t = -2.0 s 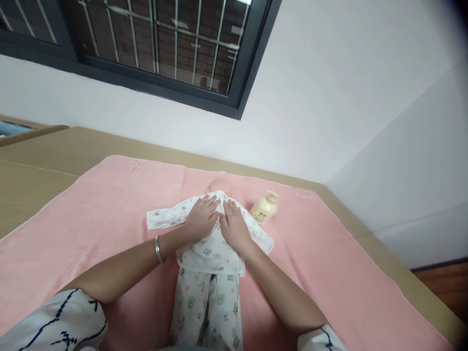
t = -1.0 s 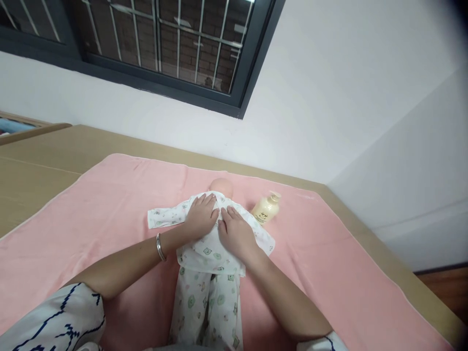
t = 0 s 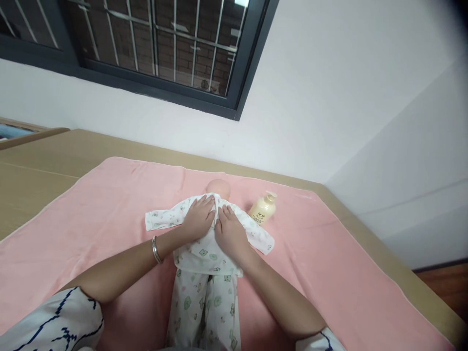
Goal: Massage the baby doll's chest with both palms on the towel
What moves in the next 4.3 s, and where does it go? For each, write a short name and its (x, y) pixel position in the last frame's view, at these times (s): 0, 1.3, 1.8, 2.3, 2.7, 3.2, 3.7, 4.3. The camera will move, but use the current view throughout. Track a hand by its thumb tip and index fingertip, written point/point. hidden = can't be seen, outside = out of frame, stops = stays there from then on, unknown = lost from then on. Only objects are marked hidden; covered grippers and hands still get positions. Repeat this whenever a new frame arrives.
left hand: (212, 210)/(217, 200) (215, 218)/(217, 205) (213, 215)/(215, 203) (212, 213)/(215, 201) (213, 216)/(215, 202) (208, 215)/(210, 201) (209, 216)/(211, 201) (249, 201)/(257, 201)
right hand: (219, 218)/(218, 205) (223, 213)/(222, 200) (222, 215)/(221, 202) (219, 216)/(219, 203) (225, 214)/(225, 207) (216, 212)/(215, 199) (217, 213)/(214, 199) (274, 195)/(277, 183)

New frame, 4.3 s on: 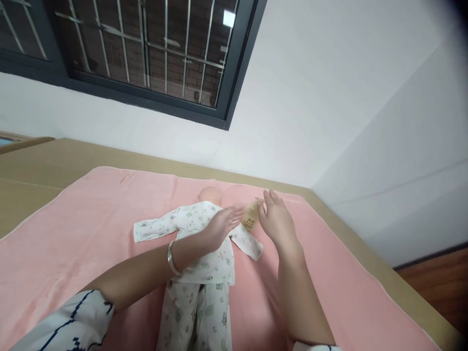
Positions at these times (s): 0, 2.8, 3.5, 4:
right hand: (260, 202)/(263, 190) (178, 293)/(189, 234) (205, 220)/(200, 208) (199, 226)/(195, 214)

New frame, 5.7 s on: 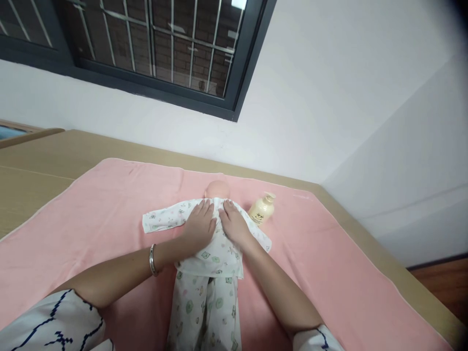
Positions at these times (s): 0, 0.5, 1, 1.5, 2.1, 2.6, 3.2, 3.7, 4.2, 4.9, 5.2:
right hand: (220, 208)/(222, 200) (217, 213)/(219, 201) (215, 220)/(216, 206) (214, 220)/(215, 208) (220, 211)/(220, 200) (219, 212)/(218, 201) (219, 212)/(219, 201) (217, 215)/(216, 201) (217, 214)/(216, 200) (219, 211)/(219, 200) (215, 217)/(215, 203)

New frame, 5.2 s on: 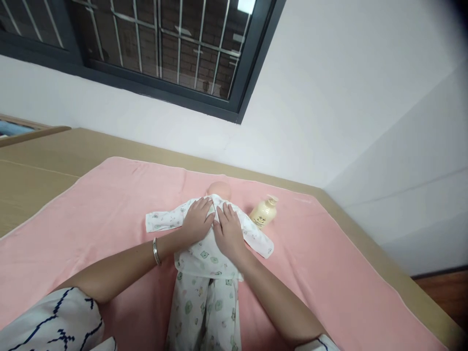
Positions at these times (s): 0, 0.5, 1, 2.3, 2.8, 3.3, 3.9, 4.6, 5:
black smartphone: hidden hidden hidden outside outside outside (71, 292) stops
left hand: (212, 212)/(214, 201) (208, 213)/(212, 203) (208, 212)/(206, 195) outside unknown

